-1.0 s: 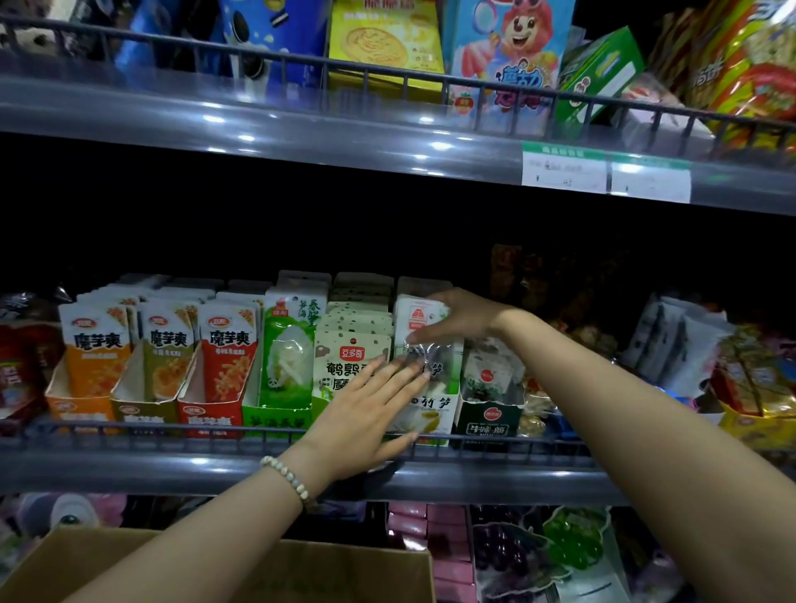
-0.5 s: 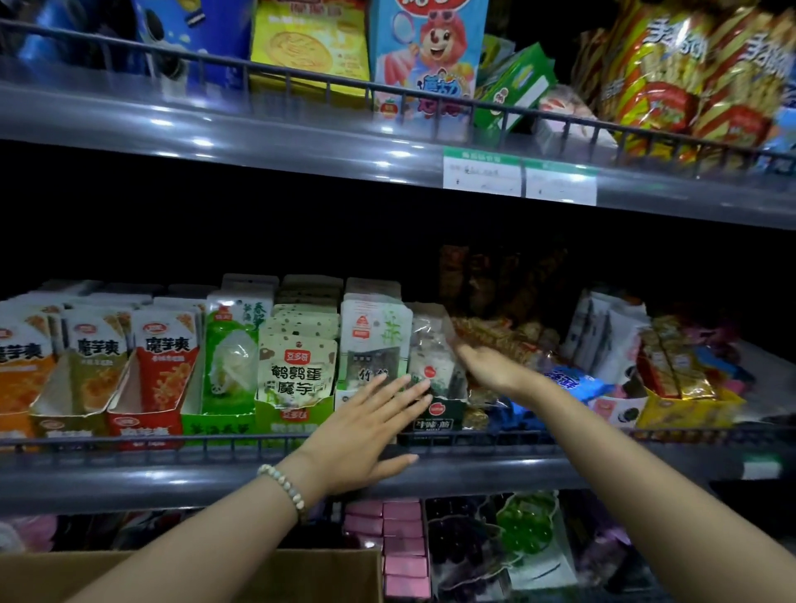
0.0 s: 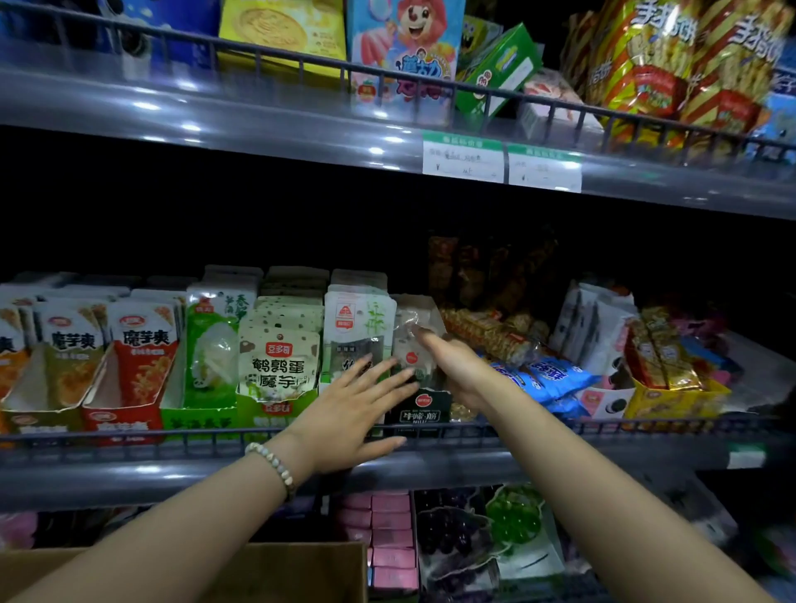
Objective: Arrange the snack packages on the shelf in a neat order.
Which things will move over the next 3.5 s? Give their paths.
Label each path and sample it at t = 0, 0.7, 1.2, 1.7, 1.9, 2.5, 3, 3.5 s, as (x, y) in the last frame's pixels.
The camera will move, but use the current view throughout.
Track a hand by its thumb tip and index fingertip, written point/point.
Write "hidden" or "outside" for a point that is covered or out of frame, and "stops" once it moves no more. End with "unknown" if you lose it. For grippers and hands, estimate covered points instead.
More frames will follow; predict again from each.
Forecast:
left hand: (407, 435)/(411, 379) (406, 437)/(407, 381) (420, 435)/(416, 377) (389, 440)/(399, 378) (372, 440)/(385, 381) stops
right hand: (402, 320)/(404, 332) (408, 304)/(396, 333) (411, 347)/(400, 354) (395, 362)/(413, 358) (403, 359)/(427, 356) (396, 380)/(418, 367) (410, 363)/(418, 369) (410, 357)/(421, 330)

